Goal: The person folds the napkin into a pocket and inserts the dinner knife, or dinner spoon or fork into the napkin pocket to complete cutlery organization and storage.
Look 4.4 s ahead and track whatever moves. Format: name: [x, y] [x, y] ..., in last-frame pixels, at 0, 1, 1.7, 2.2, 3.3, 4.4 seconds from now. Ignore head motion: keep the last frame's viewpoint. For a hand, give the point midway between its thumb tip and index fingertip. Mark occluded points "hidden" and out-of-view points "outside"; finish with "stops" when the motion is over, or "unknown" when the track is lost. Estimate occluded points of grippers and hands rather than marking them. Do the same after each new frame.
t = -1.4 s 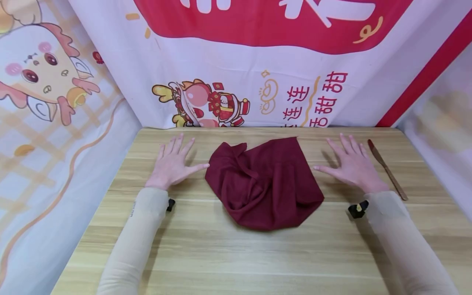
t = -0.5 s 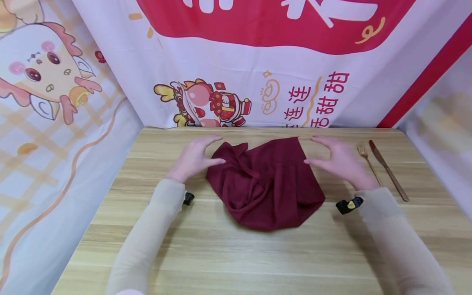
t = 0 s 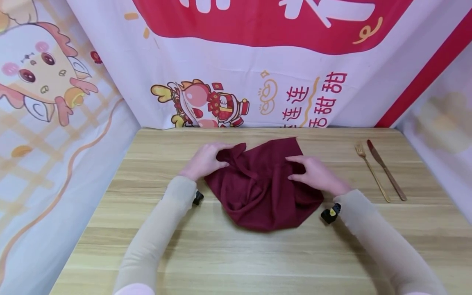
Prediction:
dark red cloth napkin: [264, 185] [267, 178] [269, 183] [271, 192] [271, 201] [276, 198]
left hand: [228, 154] [214, 150] [180, 175] [191, 177] [207, 194] [180, 149]
right hand: [284, 167] [300, 155] [358, 170] [341, 188] [295, 181] [306, 149]

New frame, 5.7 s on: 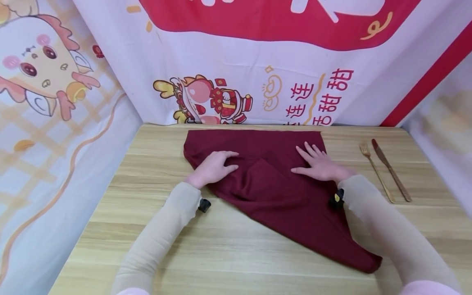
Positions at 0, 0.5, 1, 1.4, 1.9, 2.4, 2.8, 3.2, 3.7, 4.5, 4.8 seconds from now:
dark red cloth napkin: [279, 185] [278, 185] [263, 189] [264, 190] [266, 182] [264, 183] [263, 184] [263, 187] [263, 194] [262, 208] [262, 208]
left hand: [235, 159] [224, 169] [182, 214] [222, 188] [229, 194] [229, 196] [226, 195] [217, 198] [209, 224] [198, 199] [199, 203]

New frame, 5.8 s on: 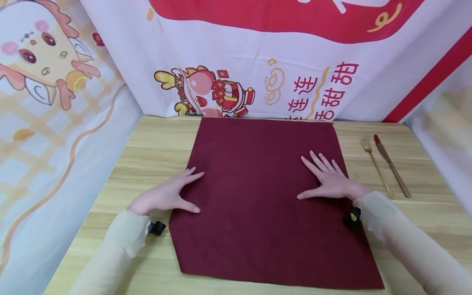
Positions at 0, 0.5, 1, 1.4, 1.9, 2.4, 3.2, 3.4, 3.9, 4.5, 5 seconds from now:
left hand: [198, 189] [177, 207] [181, 215] [180, 215] [174, 223] [177, 199] [213, 202] [212, 205] [213, 193] [216, 152] [214, 151]

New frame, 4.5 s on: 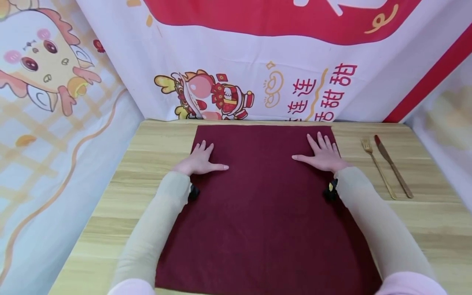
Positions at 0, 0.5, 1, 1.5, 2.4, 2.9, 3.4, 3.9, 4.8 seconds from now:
dark red cloth napkin: [265, 206] [266, 206] [266, 206] [265, 206] [265, 205] [265, 204] [266, 203] [267, 202] [268, 161]
left hand: [216, 154] [214, 154] [203, 138] [195, 125] [199, 122] [197, 120] [195, 121] [194, 117] [180, 88]
right hand: [298, 145] [301, 146] [307, 139] [326, 124] [323, 125] [329, 121] [329, 121] [333, 115] [356, 80]

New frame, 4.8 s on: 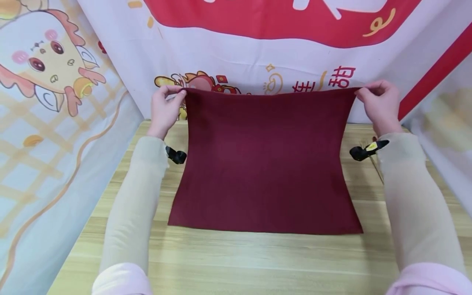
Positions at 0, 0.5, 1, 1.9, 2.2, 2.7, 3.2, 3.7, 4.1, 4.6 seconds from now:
dark red cloth napkin: [265, 164] [266, 171] [267, 179] [267, 184] [266, 186] [266, 188] stops
left hand: [181, 91] [185, 119] [189, 151] [181, 185] [175, 194] [175, 214] [174, 220] [178, 198] [181, 159] [188, 155]
right hand: [353, 88] [348, 114] [343, 147] [351, 185] [357, 194] [359, 212] [354, 219] [347, 203] [346, 169] [341, 155]

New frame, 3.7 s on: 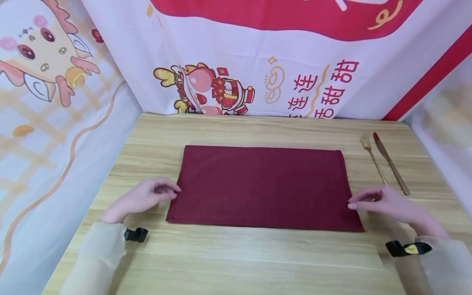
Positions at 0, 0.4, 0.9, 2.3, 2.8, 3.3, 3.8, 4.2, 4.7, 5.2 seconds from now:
dark red cloth napkin: [263, 187] [263, 187] [263, 186] [262, 180] [258, 171] stops
left hand: [174, 193] [178, 153] [185, 149] [182, 141] [180, 134] [182, 135] [183, 132] [205, 132] [232, 148] [210, 143]
right hand: [346, 201] [346, 167] [341, 152] [333, 145] [330, 138] [326, 138] [329, 138] [323, 140] [292, 147] [307, 147]

